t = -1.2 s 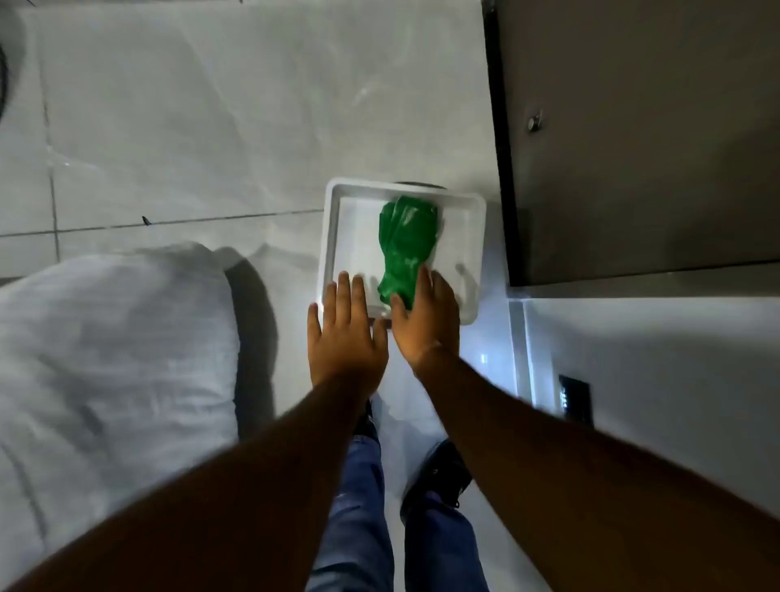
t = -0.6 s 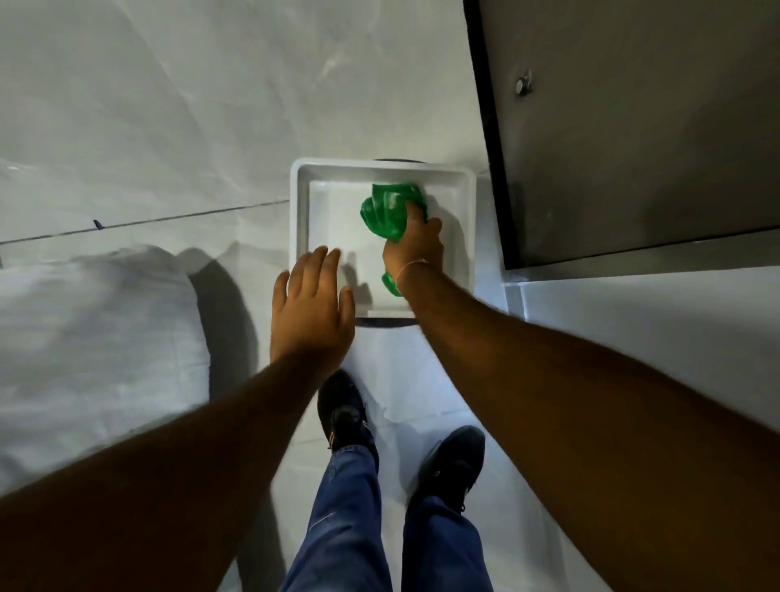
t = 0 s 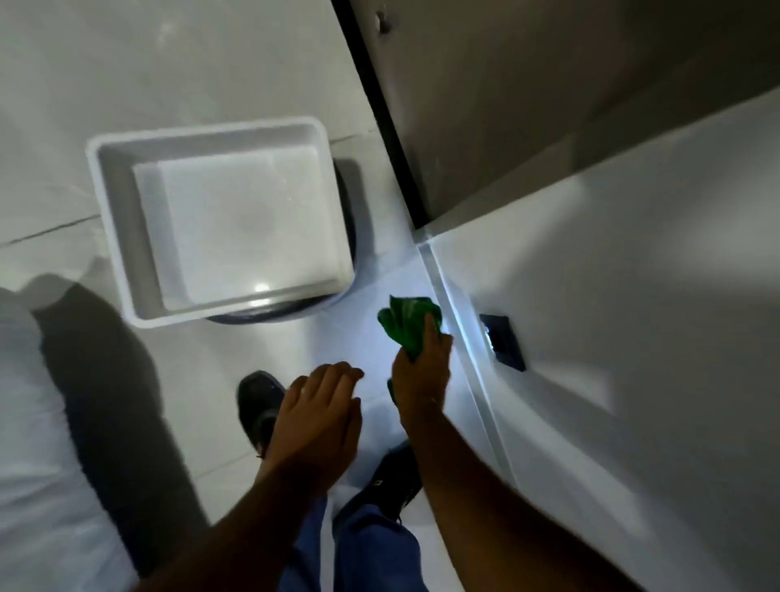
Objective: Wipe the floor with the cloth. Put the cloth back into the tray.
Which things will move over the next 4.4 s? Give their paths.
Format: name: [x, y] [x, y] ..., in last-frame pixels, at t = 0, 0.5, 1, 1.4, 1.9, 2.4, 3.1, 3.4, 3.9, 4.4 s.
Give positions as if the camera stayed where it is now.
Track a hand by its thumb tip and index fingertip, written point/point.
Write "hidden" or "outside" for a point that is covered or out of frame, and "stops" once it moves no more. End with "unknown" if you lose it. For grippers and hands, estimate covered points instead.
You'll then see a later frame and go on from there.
green cloth: [409, 327] [416, 299] [444, 370] [424, 329] [463, 416] [445, 411] [421, 301] [450, 387] [412, 422] [203, 195]
left hand: [355, 405]/[357, 376] [355, 386]/[354, 370] [372, 382]/[364, 365] [375, 391]/[365, 373] [394, 403]/[389, 379] [387, 414]/[381, 390] [373, 389]/[366, 367] [376, 394]/[371, 372] [327, 438]/[325, 411] [158, 381]/[158, 332]
right hand: [407, 353]/[426, 314] [413, 332]/[431, 293] [435, 393]/[463, 363] [432, 358]/[438, 320] [455, 445]/[468, 425] [448, 429]/[455, 402] [428, 325]/[434, 290] [458, 409]/[464, 375] [413, 452]/[422, 401] [200, 254]/[238, 195]

